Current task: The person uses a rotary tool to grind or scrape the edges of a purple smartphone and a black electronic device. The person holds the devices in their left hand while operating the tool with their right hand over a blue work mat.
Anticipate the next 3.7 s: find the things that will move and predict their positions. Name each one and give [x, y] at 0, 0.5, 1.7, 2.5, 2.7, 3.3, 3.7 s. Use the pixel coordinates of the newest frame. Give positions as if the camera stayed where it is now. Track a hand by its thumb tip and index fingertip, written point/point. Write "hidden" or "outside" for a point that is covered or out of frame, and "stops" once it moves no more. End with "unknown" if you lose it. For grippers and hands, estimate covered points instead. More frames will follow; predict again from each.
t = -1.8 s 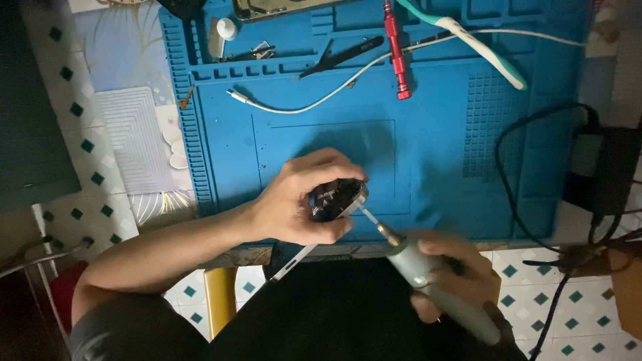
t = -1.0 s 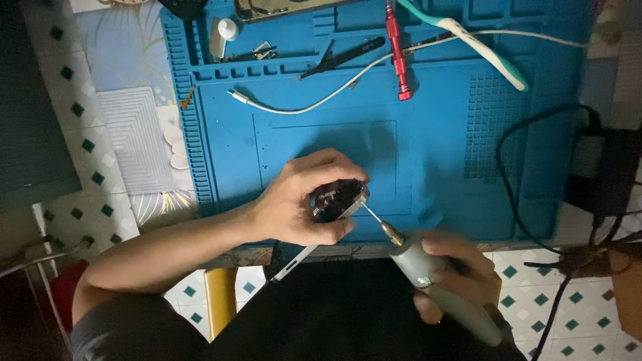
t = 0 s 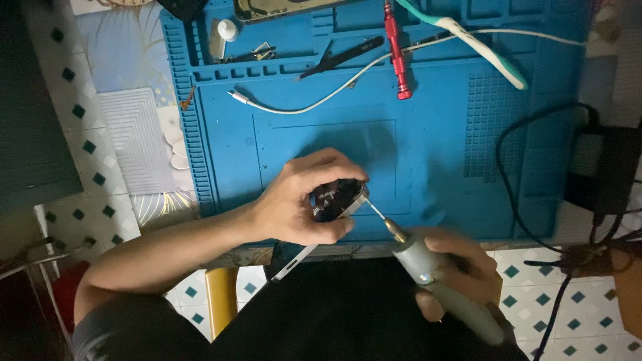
opened smartphone housing: [330, 209] [329, 209] [329, 208] [330, 207] [337, 201] [343, 188] [346, 186]
gray rotary tool: [442, 285] [439, 284] [436, 284] [442, 283] [443, 281] [423, 276] [419, 296]
left hand: [351, 226]/[366, 180] [350, 227]/[366, 180] [352, 226]/[367, 180] [351, 223]/[370, 175] [352, 219]/[372, 171] [355, 214]/[371, 166] [358, 211]/[372, 166]
right hand: [431, 286]/[436, 255] [417, 302]/[430, 272] [428, 282]/[428, 252] [432, 288]/[435, 250] [422, 297]/[433, 255] [437, 295]/[423, 256] [421, 290]/[394, 283]

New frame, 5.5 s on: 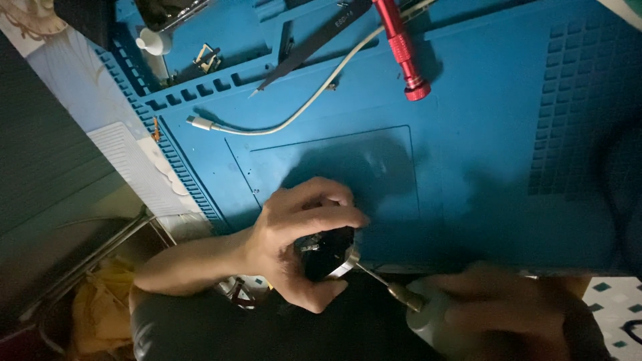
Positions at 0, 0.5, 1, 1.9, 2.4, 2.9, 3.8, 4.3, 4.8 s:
right hand: [504, 286]/[474, 296] [523, 327]/[483, 312] [460, 343]/[423, 315] [485, 353]/[446, 318] [458, 322]/[427, 296] [473, 330]/[438, 297] [491, 348]/[452, 312] [448, 304]/[422, 300] [487, 356]/[446, 307]

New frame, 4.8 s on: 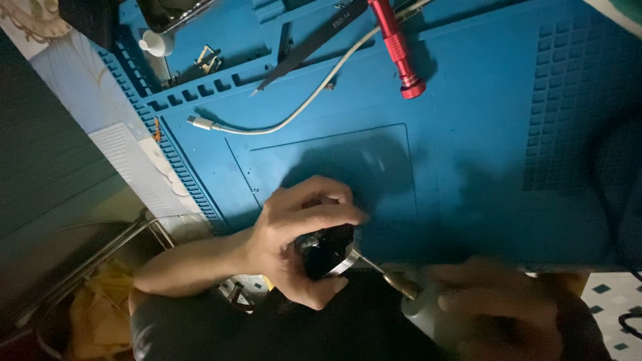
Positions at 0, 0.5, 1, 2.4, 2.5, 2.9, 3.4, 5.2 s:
opened smartphone housing: [324, 251] [325, 251] [327, 252] outside outside outside [294, 356] [304, 351]
gray rotary tool: [448, 321] [447, 323] [463, 321] outside outside outside outside outside
left hand: [345, 282]/[360, 220] [343, 284]/[360, 221] [341, 285]/[353, 215] outside outside outside outside outside
right hand: [484, 350]/[444, 304] [475, 321]/[440, 297] [486, 323]/[460, 300] outside outside outside outside outside

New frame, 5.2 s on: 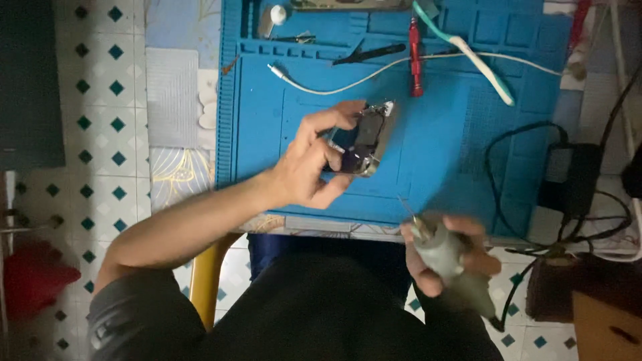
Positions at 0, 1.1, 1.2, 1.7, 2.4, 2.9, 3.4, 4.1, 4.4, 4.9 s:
opened smartphone housing: [363, 138] [362, 174] stops
gray rotary tool: [452, 264] [444, 263] [444, 263] [440, 263] [439, 270] stops
left hand: [345, 170]/[332, 167] [366, 187]/[383, 143] stops
right hand: [428, 274]/[461, 261] [424, 270]/[428, 227] [423, 276]/[421, 232] [418, 276]/[422, 229] [431, 273]/[423, 238] [414, 290]/[424, 235] [429, 270]/[422, 235] [422, 272]/[422, 233] [434, 272]/[423, 239] [424, 273]/[424, 235]

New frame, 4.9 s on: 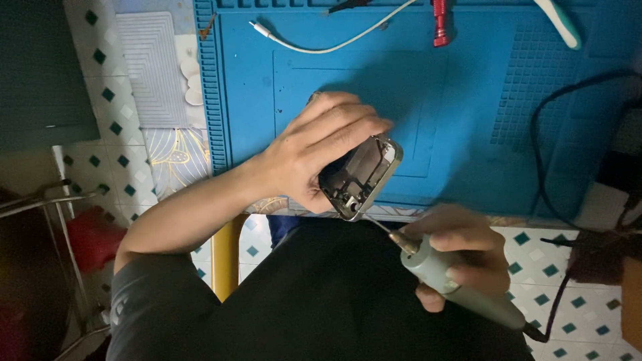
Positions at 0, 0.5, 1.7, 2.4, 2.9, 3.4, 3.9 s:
right hand: [433, 282]/[433, 244] [415, 293]/[437, 251] [410, 293]/[441, 271] [404, 291]/[443, 276] [410, 288]/[433, 254] [401, 286]/[440, 277] [403, 285]/[444, 275]

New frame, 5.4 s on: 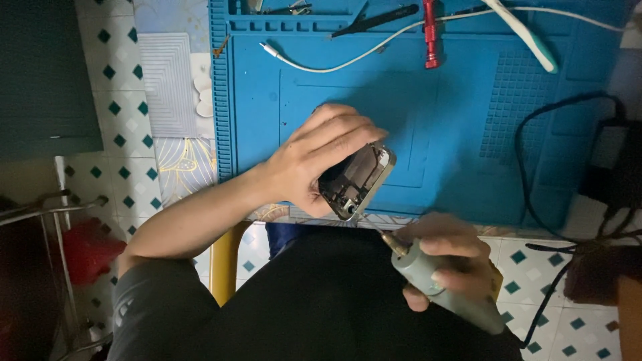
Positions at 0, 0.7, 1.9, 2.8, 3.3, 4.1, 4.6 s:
opened smartphone housing: [352, 175] [350, 175] [352, 179] [349, 179] [346, 155] stops
gray rotary tool: [441, 285] [437, 290] [444, 291] [437, 290] [439, 261] [435, 259] [434, 258]
left hand: [359, 190]/[380, 139] [358, 188]/[378, 139] [356, 190]/[381, 141] [351, 189]/[373, 140] [350, 169]/[364, 116] stops
right hand: [402, 290]/[437, 276] [408, 291]/[427, 271] [400, 293]/[435, 282] [398, 298]/[424, 274] [433, 280]/[440, 250] [421, 281]/[432, 252] [420, 279]/[431, 253]

